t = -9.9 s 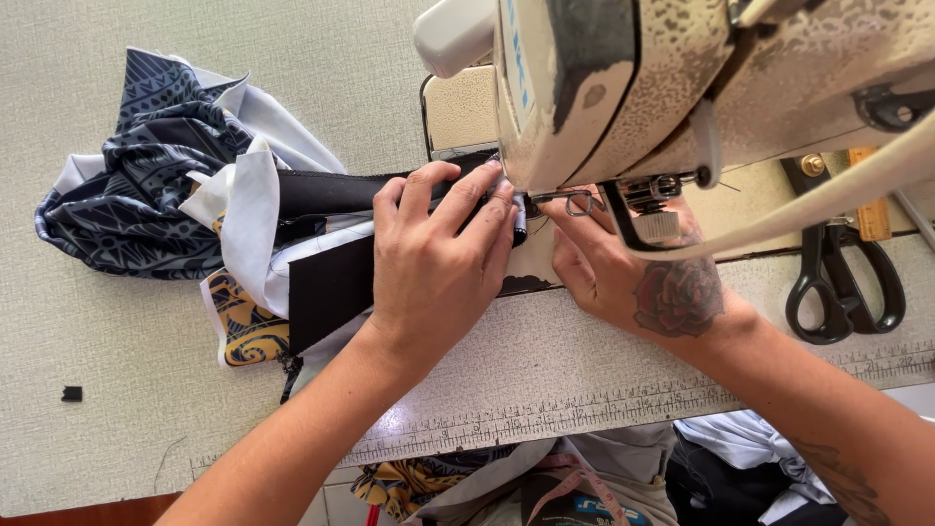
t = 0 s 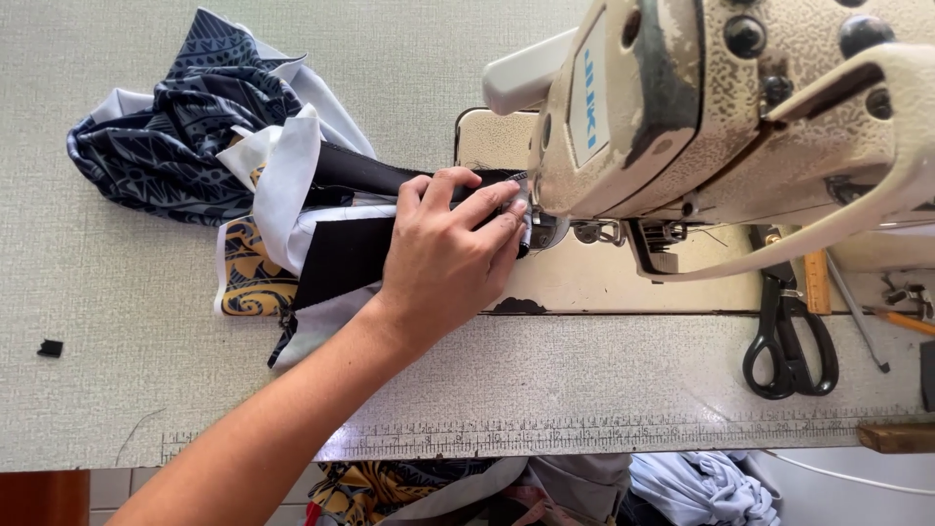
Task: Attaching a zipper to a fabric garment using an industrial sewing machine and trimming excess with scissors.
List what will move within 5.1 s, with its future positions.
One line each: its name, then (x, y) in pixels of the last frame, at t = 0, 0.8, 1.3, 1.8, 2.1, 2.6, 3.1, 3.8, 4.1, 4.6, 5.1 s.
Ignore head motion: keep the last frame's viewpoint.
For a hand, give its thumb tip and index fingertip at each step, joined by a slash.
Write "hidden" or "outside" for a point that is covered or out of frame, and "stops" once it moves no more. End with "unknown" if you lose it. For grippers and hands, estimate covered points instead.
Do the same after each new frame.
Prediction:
navy patterned and white garment with black zipper: (278, 197) (271, 199) (137, 179) (87, 368) (82, 377) (88, 384) (78, 391) (285, 326) (290, 327) (316, 321) (331, 327)
black tailor scissors: (785, 319) (785, 319) (785, 319) (785, 319) (783, 324) (686, 371) (601, 412) (762, 335) stops
left hand: (523, 219)/(523, 212) (515, 215)/(514, 204) (395, 160)/(401, 144) (378, 338)/(370, 315) (368, 354)/(365, 329) (359, 349)/(356, 327) (370, 383)/(363, 341) (534, 432)/(533, 403) (522, 474)/(520, 426) (527, 460)/(521, 448) (515, 378)/(532, 344)

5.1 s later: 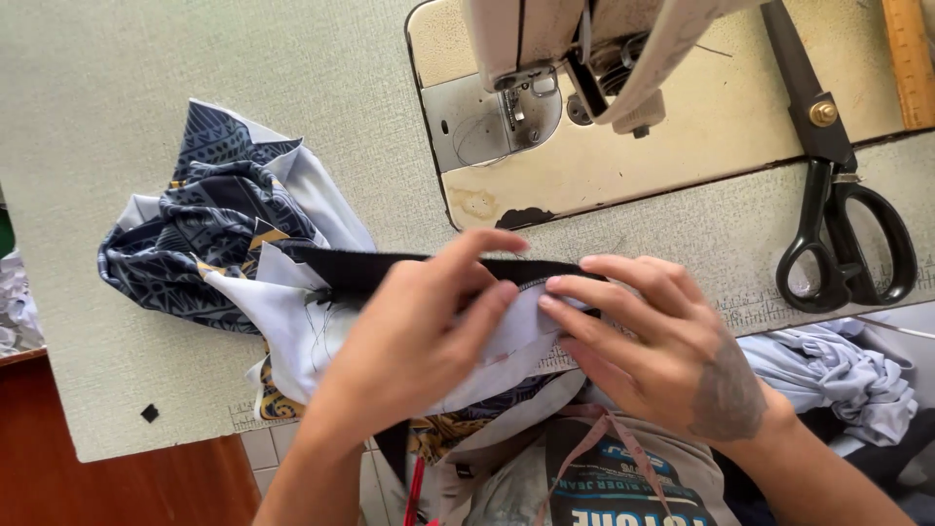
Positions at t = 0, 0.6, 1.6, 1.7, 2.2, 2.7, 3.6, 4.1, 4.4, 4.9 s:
navy patterned and white garment with black zipper: (292, 278) (302, 323) (407, 308) (408, 324) (387, 328) (393, 335) (325, 284) (330, 291) (339, 294) (321, 274)
left hand: (501, 289)/(518, 249) (192, 316)/(182, 291) (415, 333)/(417, 300) (414, 337)/(419, 317) (486, 282)/(480, 268) (504, 266)/(510, 256) (492, 258)/(500, 229) (488, 257)/(483, 193) (507, 295)/(494, 266) (495, 253)/(478, 205)
right hand: (567, 337)/(547, 302) (574, 396)/(561, 389) (559, 407)/(571, 418) (559, 411)/(568, 419) (561, 421)/(561, 420) (554, 430)/(539, 423) (549, 430)/(554, 439) (553, 432)/(540, 432) (551, 426)/(536, 427) (558, 392)/(614, 430)

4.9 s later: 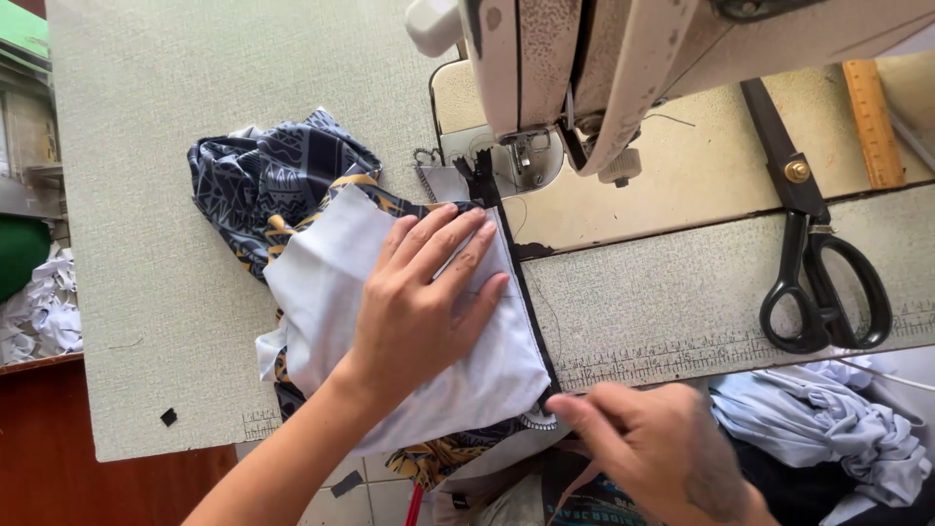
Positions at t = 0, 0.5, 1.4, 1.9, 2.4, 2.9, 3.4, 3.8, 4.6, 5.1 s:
navy patterned and white garment with black zipper: (351, 285) (339, 272) (341, 235) (342, 218) (344, 216) (343, 208) (343, 205) (360, 215) (397, 219) (405, 217)
left hand: (506, 274)/(492, 230) (520, 304)/(492, 240) (528, 273)/(508, 198) (529, 262)/(505, 184) (529, 254)/(508, 176) (531, 253)/(506, 185) (530, 245)/(506, 175) (536, 241)/(520, 193) (567, 322)/(550, 304) (538, 314)/(567, 305)
right hand: (558, 407)/(611, 447) (540, 385)/(532, 338) (524, 248)/(523, 212) (532, 240)/(519, 190) (538, 239)/(525, 191) (578, 156)/(602, 155) (547, 133)/(590, 157) (568, 242)/(543, 197) (597, 250)/(604, 251) (608, 234)/(598, 228)

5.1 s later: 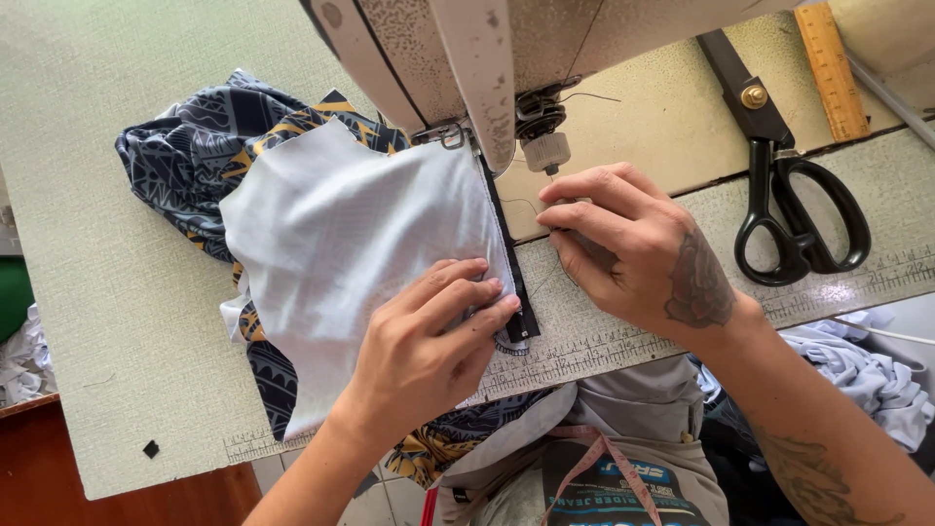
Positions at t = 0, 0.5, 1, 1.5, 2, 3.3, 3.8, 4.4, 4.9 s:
navy patterned and white garment with black zipper: (336, 234) (351, 240) (346, 236) (294, 237) (283, 223) (296, 193) (297, 179) (280, 178) (266, 165)
left hand: (488, 318)/(517, 306) (532, 304)/(508, 308) (512, 285)/(511, 300) (482, 273)/(472, 232) (462, 272)/(464, 219) (514, 281)/(478, 258) (471, 232)/(475, 243) (466, 249)/(460, 238) (455, 235)/(463, 208)
right hand: (553, 227)/(542, 223) (561, 228)/(549, 227) (559, 236)/(542, 231) (490, 296)/(498, 278) (485, 294)/(490, 273) (513, 213)/(474, 215) (494, 223)/(488, 224) (500, 256)/(485, 241) (500, 239)/(482, 239)

